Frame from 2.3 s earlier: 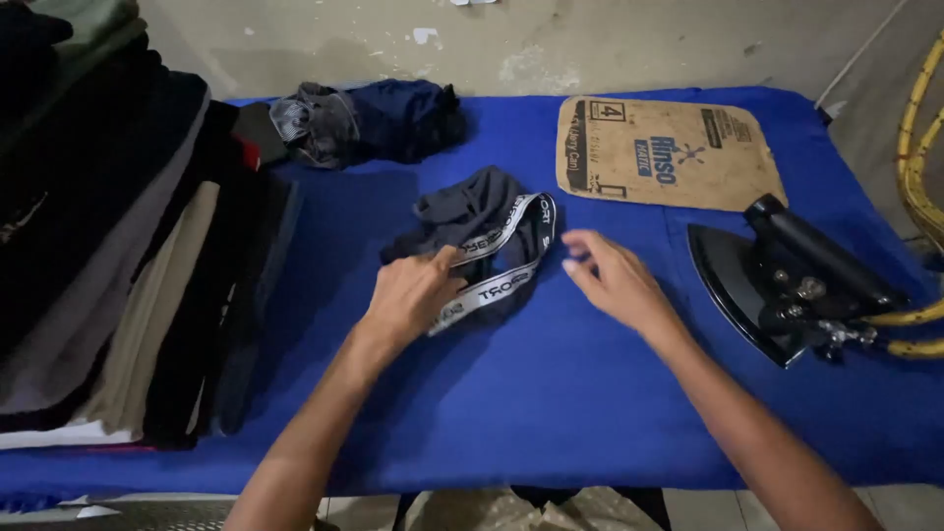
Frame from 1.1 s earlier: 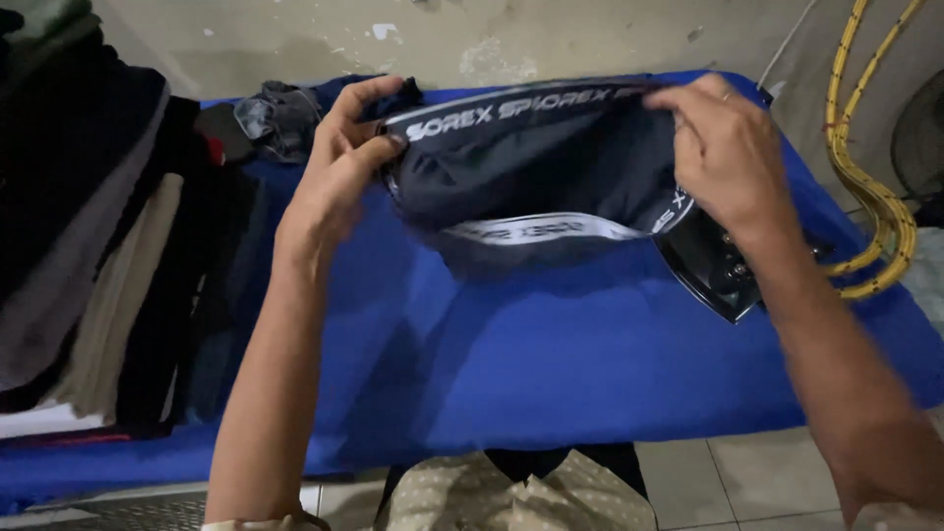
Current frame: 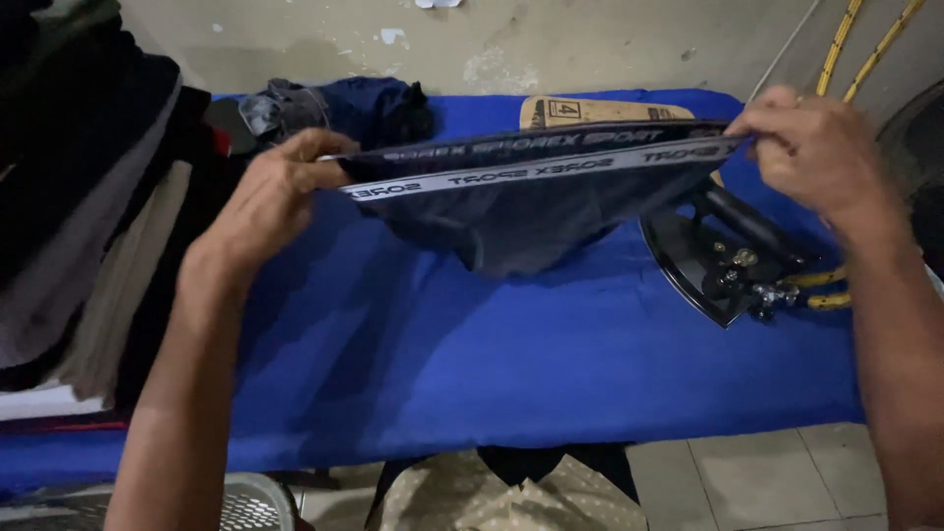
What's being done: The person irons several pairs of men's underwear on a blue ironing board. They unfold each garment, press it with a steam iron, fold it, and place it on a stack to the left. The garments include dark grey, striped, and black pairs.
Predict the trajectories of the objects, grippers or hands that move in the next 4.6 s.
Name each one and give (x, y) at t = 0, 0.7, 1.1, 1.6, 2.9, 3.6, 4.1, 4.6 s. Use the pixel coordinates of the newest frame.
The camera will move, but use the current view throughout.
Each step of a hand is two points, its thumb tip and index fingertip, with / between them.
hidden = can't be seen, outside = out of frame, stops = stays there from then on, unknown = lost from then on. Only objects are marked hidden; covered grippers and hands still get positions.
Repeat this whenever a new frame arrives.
dark grey Sorex Sport briefs: (524, 204) (506, 166) (488, 257) (487, 256) (478, 404) (494, 194) (492, 219) (461, 262)
left hand: (295, 198)/(347, 189) (316, 114)/(321, 93) (352, 341)/(365, 339) (382, 328)/(376, 320) (491, 229)/(512, 226) (305, 179)/(304, 167) (291, 181)/(277, 145) (233, 178)/(209, 144)
right hand: (772, 136)/(733, 136) (728, 78)/(720, 65) (634, 312)/(623, 308) (622, 286)/(615, 280) (517, 473)/(497, 464) (693, 150)/(692, 133) (707, 104)/(704, 91) (729, 128)/(723, 93)

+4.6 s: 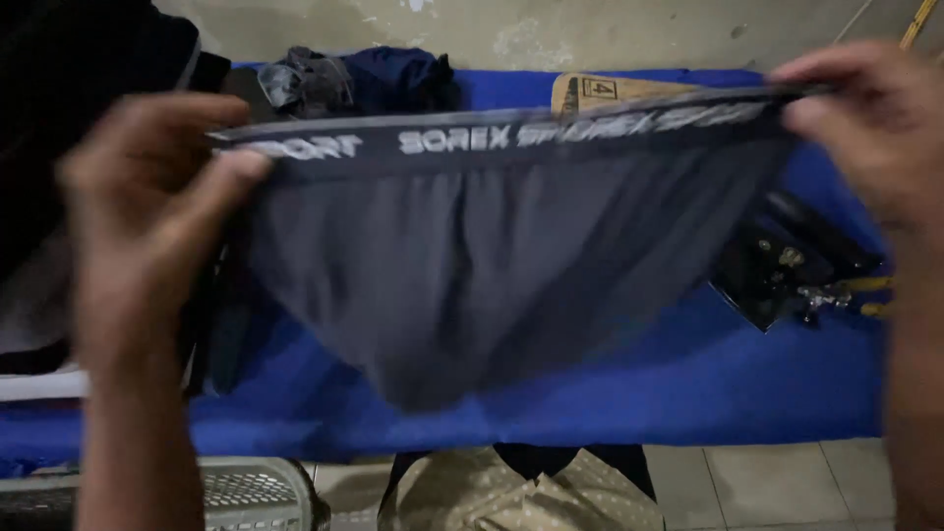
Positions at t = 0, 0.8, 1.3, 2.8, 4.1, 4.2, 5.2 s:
dark grey Sorex Sport briefs: (494, 251) (505, 280) (492, 285) (501, 287) (505, 270) (504, 272) (494, 294)
black steam iron with yellow hoses: (782, 265) (763, 250) (667, 257) (755, 269) (763, 250) stops
left hand: (262, 154)/(236, 116) (356, 206)/(347, 178) (340, 196)/(335, 173) (355, 214)/(350, 197) (331, 345)/(356, 341) (333, 370)/(362, 363) (359, 290)/(353, 282)
right hand: (799, 114)/(796, 74) (762, 185)/(777, 176) (668, 210)/(675, 219) (740, 207)/(757, 199) (679, 331)/(669, 327) (675, 347)/(663, 344) (499, 326)/(502, 319)

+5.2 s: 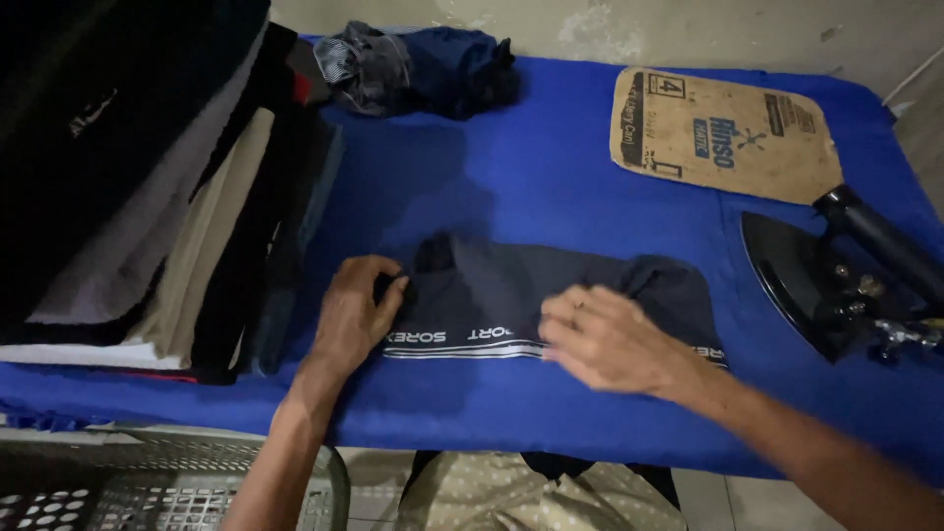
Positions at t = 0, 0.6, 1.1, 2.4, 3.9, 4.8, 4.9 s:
dark grey Sorex Sport briefs: (538, 295) (559, 305) (593, 306) (600, 289) (392, 70) stops
striped briefs with black trim: (336, 59) (336, 59) (336, 59) (336, 59) (406, 205) (635, 132) (691, 127)
dark navy and black underwear bundle: (460, 71) (460, 71) (460, 71) (460, 71) (498, 267) (418, 191) (416, 197)
left hand: (403, 280)/(397, 271) (440, 269)/(430, 257) (569, 304)/(579, 280) (440, 107)/(386, 38) (485, 303)/(512, 263) (394, 237)/(419, 189) (378, 228)/(404, 161)
right hand: (547, 332)/(551, 325) (609, 284)/(587, 249) (686, 336)/(701, 325) (644, 277)/(629, 276) (425, 90)/(412, 80) (699, 64)/(702, 51) (728, 69)/(735, 55)

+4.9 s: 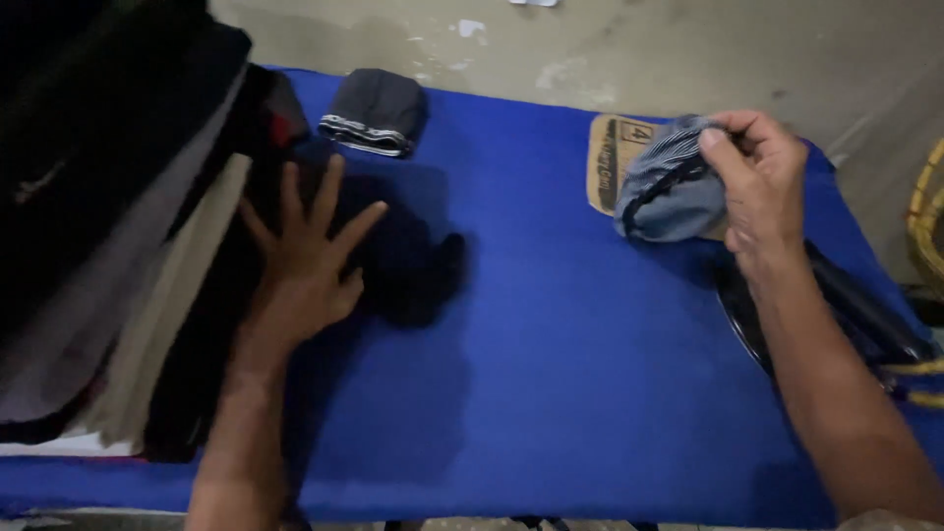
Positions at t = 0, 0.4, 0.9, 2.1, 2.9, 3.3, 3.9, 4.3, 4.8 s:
striped briefs with black trim: (671, 184) (664, 285) (635, 333) (608, 345) (669, 358) (652, 347) (686, 396) (688, 476) (717, 291)
left hand: (357, 277)/(388, 211) (591, 318)/(588, 275) (571, 313)/(568, 274) (527, 329)/(529, 325) (551, 328)/(549, 318) (484, 233)/(490, 229) (519, 328)/(535, 313) (504, 348)/(509, 337) (486, 240)/(489, 224)
right hand: (703, 132)/(709, 119) (724, 213)/(708, 178) (695, 301)/(700, 286) (678, 316)/(677, 310) (738, 269)/(733, 257) (727, 281)/(728, 267) (741, 283)/(735, 259) (765, 345)/(736, 323) (860, 248)/(851, 238)

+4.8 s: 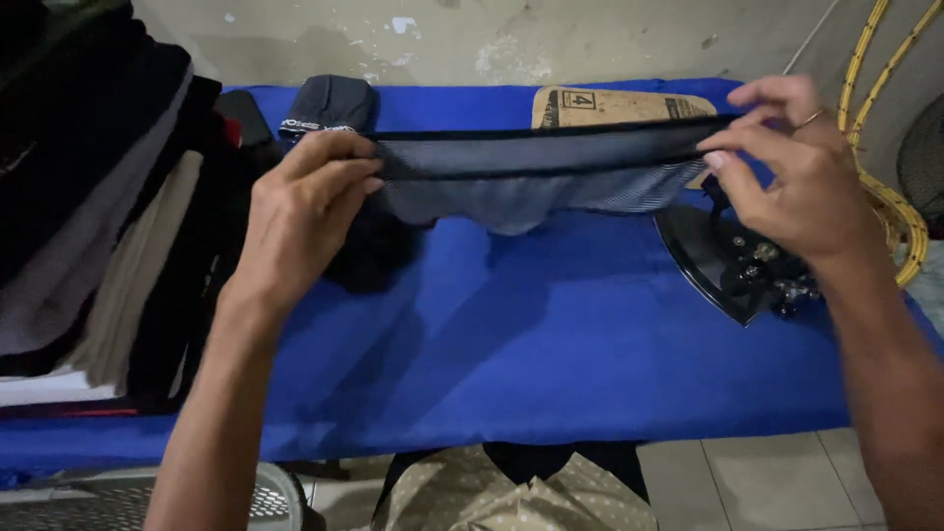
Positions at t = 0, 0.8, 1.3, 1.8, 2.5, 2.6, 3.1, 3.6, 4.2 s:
striped briefs with black trim: (531, 177) (554, 174) (531, 273) (502, 283) (502, 283) (502, 283) (502, 283) (522, 261) (561, 271)
black steam iron with yellow hoses: (737, 263) (737, 263) (737, 263) (677, 252) (471, 288) (494, 261) (659, 236) (764, 256) (764, 256)
left hand: (375, 178)/(376, 164) (406, 187)/(396, 173) (401, 359)/(423, 350) (388, 347)/(410, 317) (359, 336)/(369, 302) (366, 338)/(379, 307) (394, 356)/(411, 330) (415, 352)/(432, 334) (365, 244)/(382, 225)
right hand: (718, 151)/(711, 145) (730, 157)/(722, 137) (716, 291)/(695, 275) (682, 219)/(697, 199) (436, 260)/(442, 239) (454, 232)/(467, 213) (631, 190)/(640, 180) (661, 335)/(655, 314) (755, 170)/(729, 161)

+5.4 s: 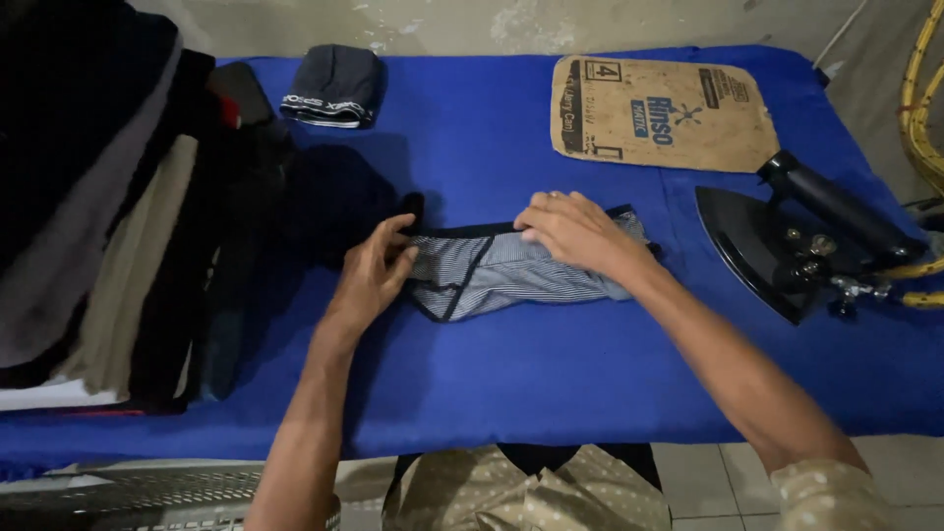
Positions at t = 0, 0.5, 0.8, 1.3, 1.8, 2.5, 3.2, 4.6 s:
striped briefs with black trim: (516, 270) (567, 263) (557, 259) (534, 265) (490, 202) (335, 73) (318, 78) (318, 78)
grey briefs with light piping: hidden hidden hidden hidden hidden hidden (254, 24) (588, 312)
left hand: (413, 252)/(413, 214) (543, 239)/(553, 218) (498, 229)/(512, 208) (438, 248)/(454, 238) (445, 272)/(451, 251) (463, 291)/(475, 278) (437, 274)/(451, 266) (505, 269)/(499, 256)
right hand: (525, 230)/(522, 229) (628, 242)/(640, 233) (602, 216)/(611, 201) (537, 206)/(528, 194) (503, 162)/(472, 150) (346, 122)/(315, 91) outside (668, 269)/(663, 258)

